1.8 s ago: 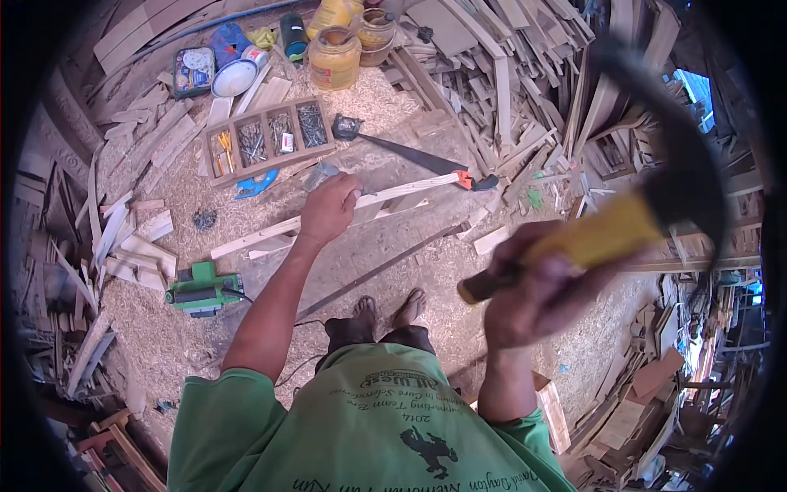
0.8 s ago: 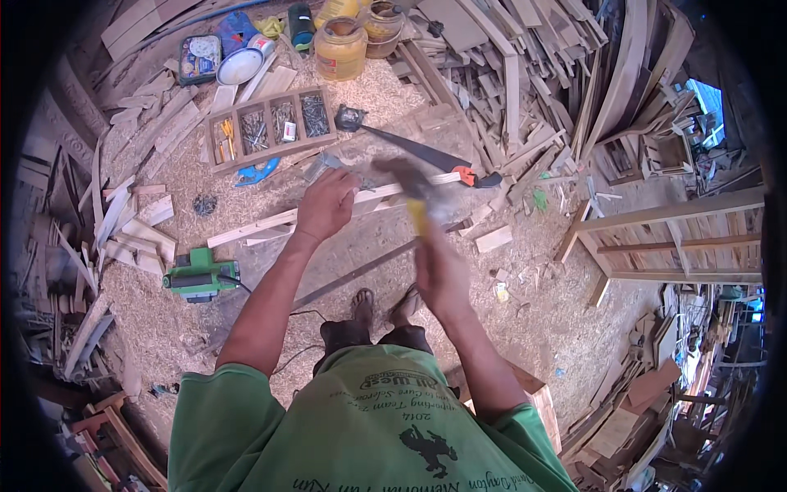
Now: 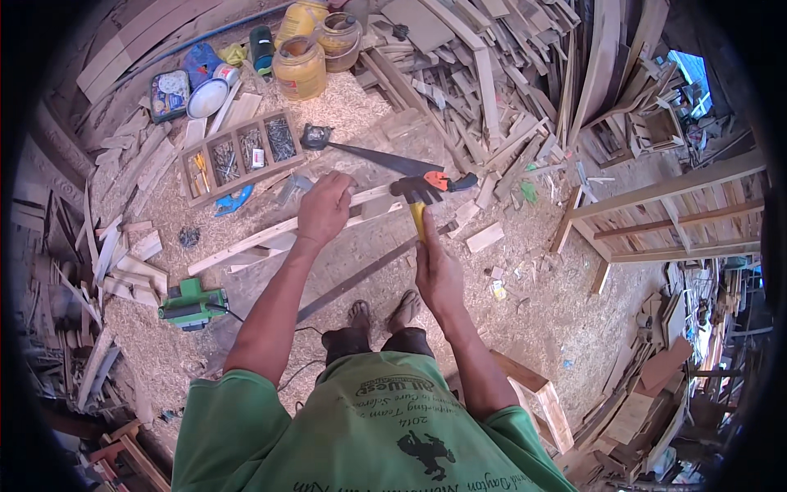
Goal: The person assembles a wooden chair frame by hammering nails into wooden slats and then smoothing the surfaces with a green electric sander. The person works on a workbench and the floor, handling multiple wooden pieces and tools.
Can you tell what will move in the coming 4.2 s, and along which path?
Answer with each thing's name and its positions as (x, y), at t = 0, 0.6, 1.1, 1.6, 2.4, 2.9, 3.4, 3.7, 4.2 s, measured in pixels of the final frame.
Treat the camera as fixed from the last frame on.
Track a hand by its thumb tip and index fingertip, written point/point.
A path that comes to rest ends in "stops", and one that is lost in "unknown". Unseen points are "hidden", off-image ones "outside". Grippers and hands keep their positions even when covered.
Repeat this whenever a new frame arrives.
claw hammer with yellow handle: (419, 214) (429, 207) (464, 189) (470, 183) (460, 187) (433, 197) (422, 174) (413, 184) (406, 189)
wooden slatted chair frame: (334, 221) (326, 221) (326, 225) (334, 221) (335, 216) (325, 220) (317, 237) (317, 237) (303, 245)
left hand: (349, 192)/(352, 188) (349, 196)/(354, 190) (353, 186)/(356, 177) (368, 187)/(370, 183) (365, 182)/(368, 178) (366, 181)/(369, 176) (353, 175)/(353, 170) (284, 160)/(282, 158) (225, 241)/(191, 262)
right hand: (420, 250)/(434, 210) (427, 242)/(433, 207) (451, 229)/(472, 188) (466, 219)/(484, 178) (460, 221)/(475, 183) (447, 226)/(444, 188) (430, 187)/(427, 167) (416, 169)/(413, 160) (376, 219)/(358, 212)

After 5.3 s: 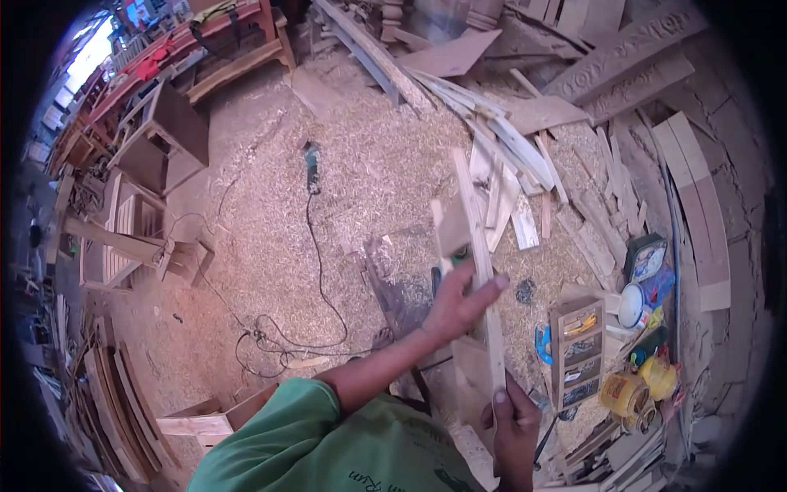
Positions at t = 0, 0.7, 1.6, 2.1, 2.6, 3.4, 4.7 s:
wooden slatted chair frame: (480, 307) (408, 253) (428, 276) (426, 263) (425, 257) (415, 240) (431, 270)
green electric planer: (453, 268) (462, 294) (508, 398) (491, 381) (480, 344) (452, 279) (393, 174)
left hand: (500, 281)/(491, 274) (393, 182)/(401, 208) (406, 195)/(413, 212) (407, 198)/(413, 218) (408, 200)/(416, 221) (401, 211)/(407, 210) (404, 220)/(422, 219)
right hand: (495, 396)/(494, 372) (463, 286)/(469, 291) (510, 432)/(517, 425) (498, 407)/(506, 405) (488, 364)/(497, 362) (457, 273)/(469, 282) (376, 130)/(389, 152)

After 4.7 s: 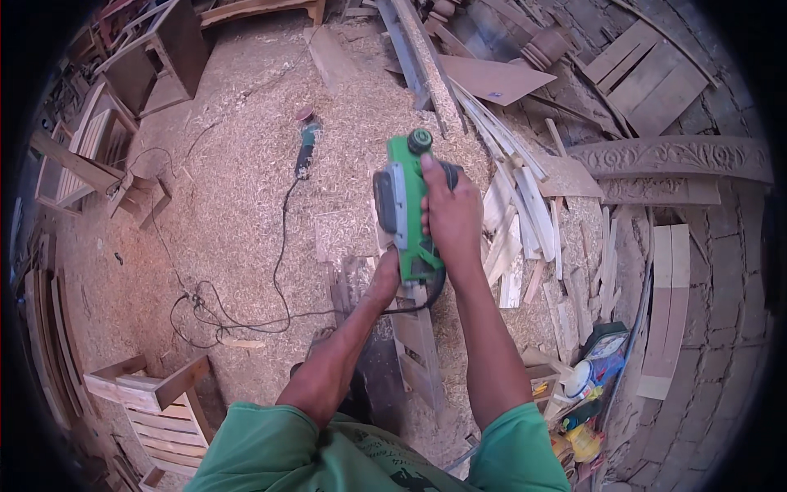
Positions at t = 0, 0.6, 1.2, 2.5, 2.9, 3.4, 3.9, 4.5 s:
wooden slatted chair frame: (409, 307) (405, 332) (404, 325) (402, 290) (400, 247) (396, 234) (412, 330) (407, 315)
green electric planer: (413, 207) (438, 306) (454, 456) (451, 384) (441, 340) (432, 295) (423, 243) (417, 193)
left hand: (398, 249)/(415, 252) (401, 249)/(410, 245) (390, 225)/(403, 242) (396, 238)/(409, 241) (399, 243)/(411, 247) (397, 255)/(405, 254) (409, 256)/(416, 248) (397, 261)/(407, 270)
right hand: (425, 158)/(423, 185) (466, 280)/(464, 295) (449, 485)/(461, 478) (447, 403)/(458, 399) (447, 343)/(457, 345) (439, 283)/(452, 291) (429, 215)/(444, 229) (434, 154)/(433, 179)

